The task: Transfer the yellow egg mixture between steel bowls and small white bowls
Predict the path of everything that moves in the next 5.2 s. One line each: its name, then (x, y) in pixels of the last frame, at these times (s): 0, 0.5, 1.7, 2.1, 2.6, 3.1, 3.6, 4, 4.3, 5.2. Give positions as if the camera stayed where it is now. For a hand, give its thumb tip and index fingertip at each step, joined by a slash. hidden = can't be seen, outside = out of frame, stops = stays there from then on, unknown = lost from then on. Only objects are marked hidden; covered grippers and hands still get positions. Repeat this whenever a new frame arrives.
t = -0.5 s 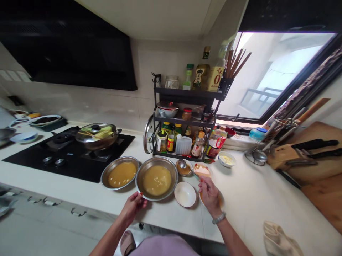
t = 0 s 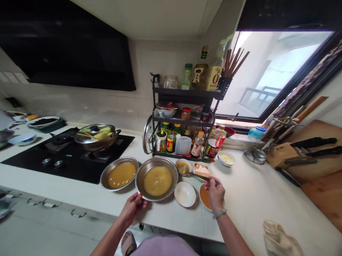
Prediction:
long-handled metal spoon: (196, 175) (196, 172) (194, 173) (195, 173) (189, 172) (190, 171) (194, 173) (196, 171) (192, 171) (194, 174)
right hand: (210, 176)/(209, 177) (214, 174)/(213, 176) (204, 178)/(202, 176) (211, 174)/(210, 175) (206, 175)/(204, 175) (201, 180)/(197, 177) (205, 174)/(203, 174) (212, 172)/(211, 174) (209, 174)/(207, 174) (205, 176)/(202, 176)

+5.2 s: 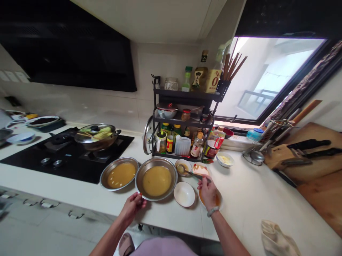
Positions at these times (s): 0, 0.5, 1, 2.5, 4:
long-handled metal spoon: (193, 174) (195, 172) (184, 176) (193, 171) (195, 171)
right hand: (203, 176)/(201, 176) (211, 173)/(209, 175) (196, 182)/(192, 179) (208, 172)/(207, 173) (211, 173)/(209, 175)

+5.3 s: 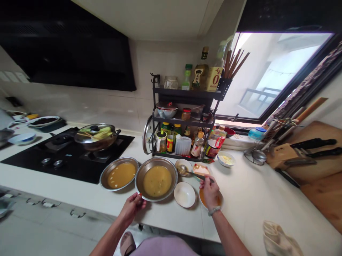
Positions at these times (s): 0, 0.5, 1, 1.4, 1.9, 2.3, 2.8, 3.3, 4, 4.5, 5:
long-handled metal spoon: (194, 175) (195, 172) (185, 176) (192, 171) (195, 175) (196, 173) (191, 171) (187, 170) (194, 174) (195, 170) (183, 178)
right hand: (206, 175)/(204, 176) (211, 174)/(209, 175) (197, 179)/(194, 178) (201, 178)/(198, 176) (208, 175)/(207, 176) (211, 175)/(209, 176) (207, 173)/(205, 174) (198, 181)/(195, 178) (208, 175)/(207, 175) (211, 173)/(210, 174) (195, 181)/(191, 179)

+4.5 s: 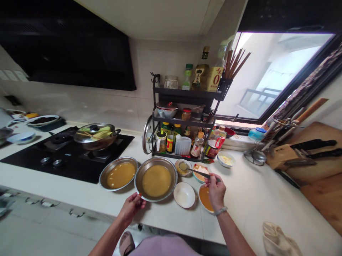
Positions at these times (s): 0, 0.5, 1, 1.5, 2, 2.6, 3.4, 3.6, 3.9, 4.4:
long-handled metal spoon: (195, 171) (183, 178) (192, 172) (194, 176) (194, 171) (182, 178) (193, 175) (194, 173) (192, 170) (182, 177)
right hand: (211, 173)/(210, 174) (195, 181)/(191, 179) (201, 179)/(198, 177) (207, 176)/(206, 177) (210, 173)/(208, 174) (193, 186)/(188, 184) (207, 176)/(205, 177) (209, 174)/(207, 175) (208, 172)/(206, 172) (193, 184)/(188, 182)

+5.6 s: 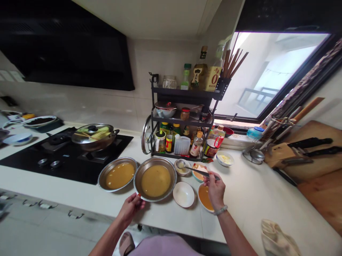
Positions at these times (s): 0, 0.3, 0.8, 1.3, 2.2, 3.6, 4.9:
long-handled metal spoon: (194, 169) (185, 175) (192, 173) (193, 175) (183, 176) (183, 177) (215, 181)
right hand: (210, 171)/(208, 173) (197, 178)/(194, 177) (199, 179)/(195, 177) (207, 174)/(204, 176) (195, 185)/(190, 182) (196, 184)/(191, 181) (234, 186)/(232, 187)

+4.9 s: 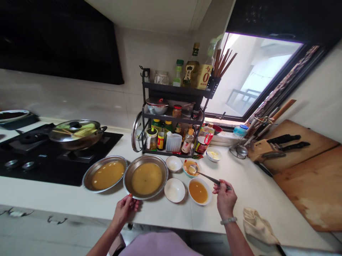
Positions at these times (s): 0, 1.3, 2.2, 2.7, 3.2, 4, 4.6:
long-handled metal spoon: (205, 176) (180, 174) (203, 176) (190, 173) (176, 176) (202, 177) (201, 173)
right hand: (221, 179)/(220, 180) (193, 186)/(188, 182) (219, 179)/(218, 180) (207, 174)/(205, 175) (188, 187)/(183, 183) (218, 180)/(217, 181) (218, 177)/(216, 177)

